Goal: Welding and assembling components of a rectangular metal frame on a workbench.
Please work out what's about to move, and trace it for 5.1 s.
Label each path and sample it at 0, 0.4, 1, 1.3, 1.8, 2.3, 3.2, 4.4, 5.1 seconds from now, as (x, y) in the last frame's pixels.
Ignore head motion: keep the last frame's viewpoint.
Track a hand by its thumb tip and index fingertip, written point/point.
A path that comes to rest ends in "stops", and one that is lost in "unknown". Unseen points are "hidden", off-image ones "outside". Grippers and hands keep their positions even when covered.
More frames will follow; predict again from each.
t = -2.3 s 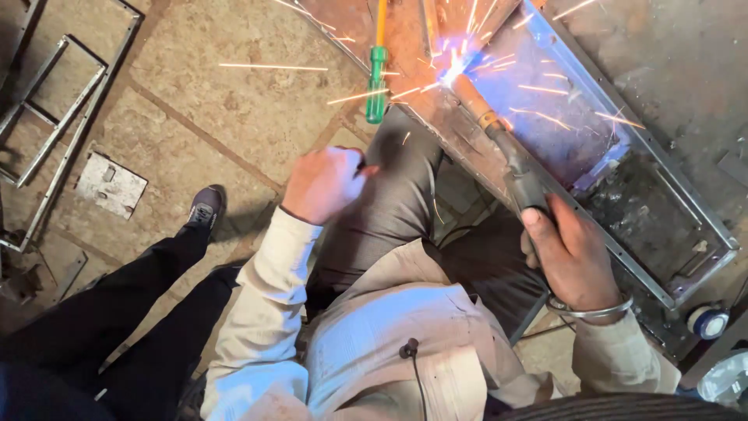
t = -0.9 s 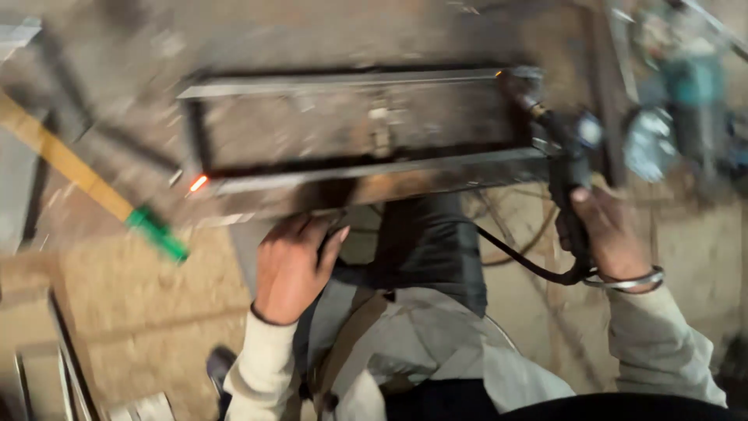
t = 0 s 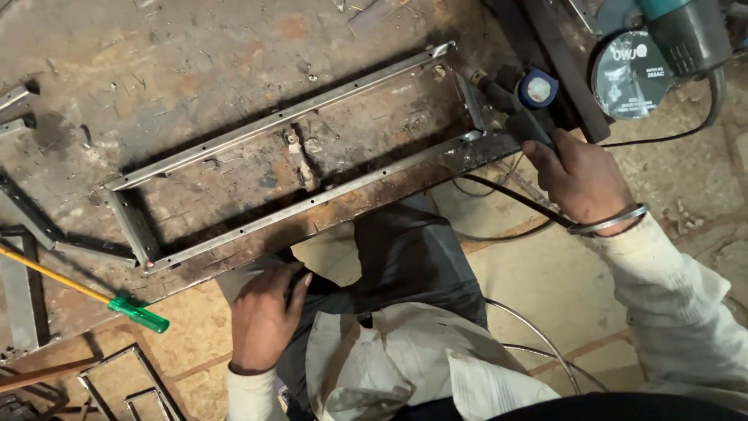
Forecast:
welding torch: (526, 124) (522, 123) (511, 119) (509, 115) (566, 185) (545, 195) (539, 198) (609, 194) (598, 172)
left hand: (307, 277)/(298, 265) (302, 275)/(293, 265) (297, 275)/(289, 266) (296, 275)/(288, 265) (297, 269)/(289, 258) (297, 269)/(289, 257) (291, 272)/(283, 260) (298, 271)/(287, 264) (297, 275)/(284, 263)
right hand: (530, 147)/(549, 166) (535, 160)/(539, 156) (519, 140)/(536, 159) (511, 131)/(530, 155) (571, 207)/(577, 232) (551, 218)/(563, 232) (547, 221)/(558, 230) (600, 223)/(584, 221) (588, 185)/(581, 200)

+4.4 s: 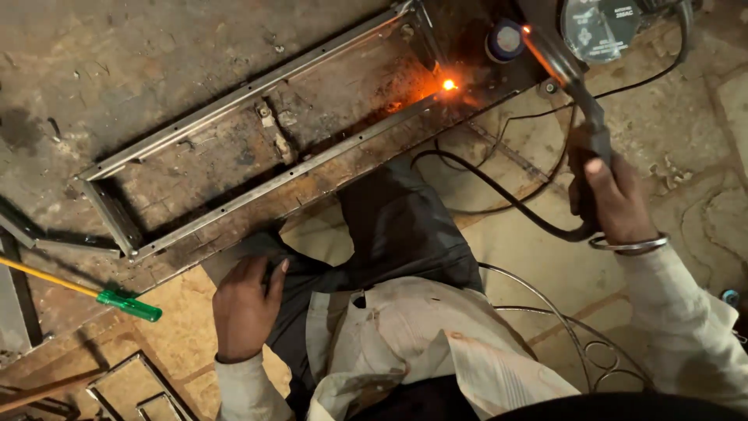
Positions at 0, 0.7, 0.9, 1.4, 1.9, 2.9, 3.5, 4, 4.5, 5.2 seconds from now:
welding torch: (594, 131) (594, 110) (601, 72) hidden hidden (559, 120) stops
rectangular metal frame: (275, 132) (275, 132) (275, 132) (287, 118) (275, 145) (260, 132) (262, 121) (252, 90) (249, 126) (206, 135)
left hand: (283, 262)/(272, 257) (283, 266)/(269, 256) (246, 265)/(229, 261) (118, 223)/(102, 239) (115, 237)/(101, 243) (81, 207)/(70, 219) (78, 197)/(75, 208) (25, 217)/(22, 231) (33, 273)/(30, 247) (29, 276)/(25, 267)
right hand: (589, 164)/(574, 164) (581, 125)/(577, 142) (595, 86)/(593, 90) (324, 210)/(328, 185) (206, 264)/(205, 245) (320, 60)/(327, 24) (298, 56)/(299, 35) (324, 31)/outside (331, 135)/(336, 116) (245, 47)/(223, 35)

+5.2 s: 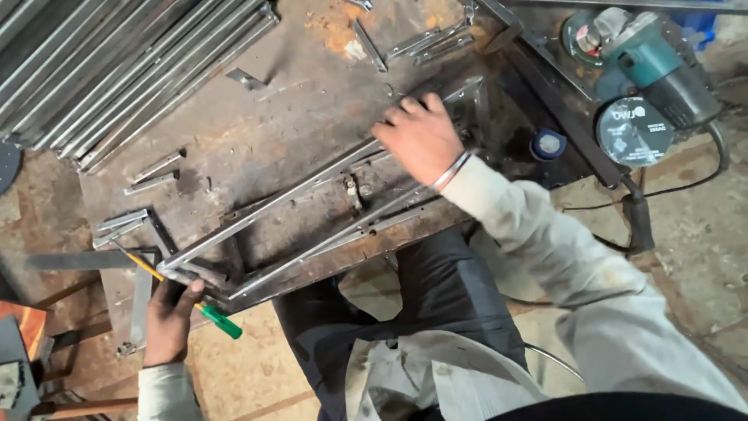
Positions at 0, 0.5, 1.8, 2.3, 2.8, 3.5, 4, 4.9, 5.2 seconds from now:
welding torch: (637, 216) (637, 216) hidden hidden hidden hidden hidden (685, 294) (735, 367)
rectangular metal frame: (339, 201) (338, 190) (302, 139) (295, 131) (285, 136) (286, 127) (304, 153) stops
left hand: (198, 286)/(196, 279) (196, 278)/(192, 272) (176, 215)/(164, 217) (183, 207)/(176, 212) (168, 202)/(162, 209) (177, 197)/(168, 198) (157, 222)/(134, 221) (418, 238)/(441, 229) (427, 198)/(441, 195)
right hand: (392, 138)/(379, 131) (371, 145)/(362, 134) unknown

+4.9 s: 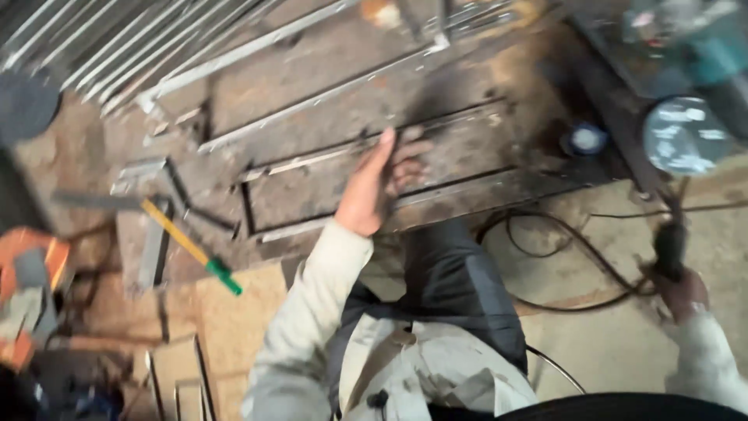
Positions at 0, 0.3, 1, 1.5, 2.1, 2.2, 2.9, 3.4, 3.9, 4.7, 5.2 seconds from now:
welding torch: (671, 240) (695, 310) (508, 45) (499, 35) stops
left hand: (383, 139)/(412, 136) (399, 100)/(421, 104) (490, 46)/(472, 64) (487, 34)/(477, 48) (483, 35)/(476, 56) (480, 40)/(475, 64) (481, 35)/(477, 44) (478, 46)/(460, 79) (482, 37)/(477, 48) stops
right hand: (646, 274)/(656, 277) (647, 310)/(649, 312) (512, 61)/(492, 84) (502, 46)/(483, 70) (500, 45)/(481, 69) (500, 46)/(483, 70) (501, 39)/(484, 63) (498, 46)/(481, 73) stops

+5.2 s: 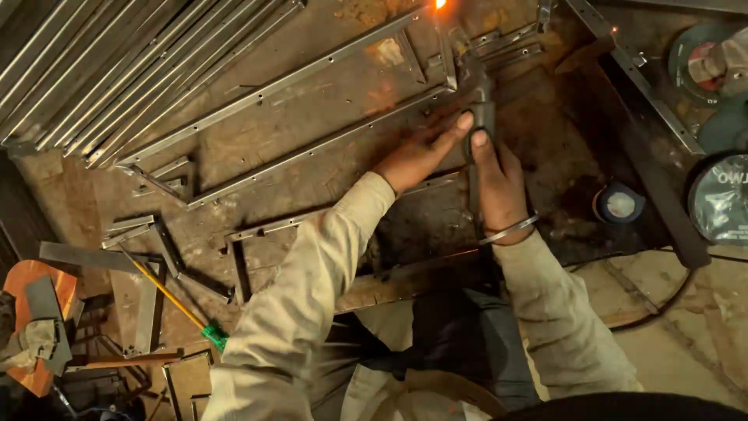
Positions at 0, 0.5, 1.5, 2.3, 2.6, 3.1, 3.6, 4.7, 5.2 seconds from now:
left hand: (465, 122)/(467, 111) (461, 122)/(461, 134) (463, 124)/(443, 164) (461, 125)/(459, 129) (463, 125)/(445, 150) (465, 126)/(467, 114) (466, 122)/(465, 138) (466, 126)/(462, 137) (466, 128)/(469, 110)

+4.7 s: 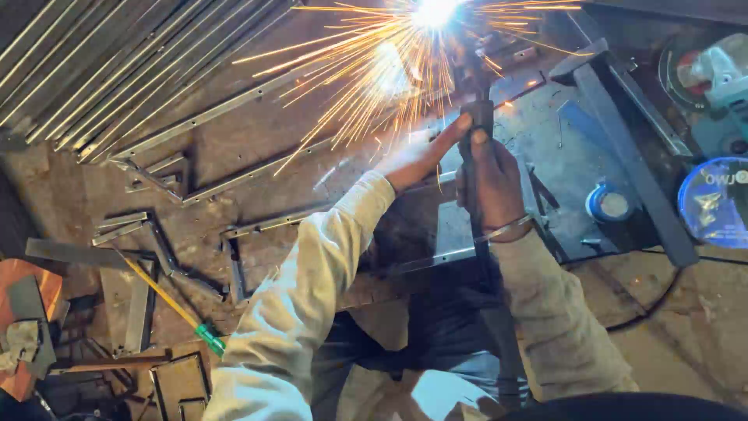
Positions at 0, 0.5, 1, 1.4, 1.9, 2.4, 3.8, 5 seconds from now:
left hand: (465, 126)/(460, 138) (466, 128)/(468, 110) (464, 127)/(455, 143) (465, 125)/(467, 122) (463, 127)/(460, 126) (465, 124)/(457, 137) (465, 125)/(462, 124) (465, 125)/(463, 117)

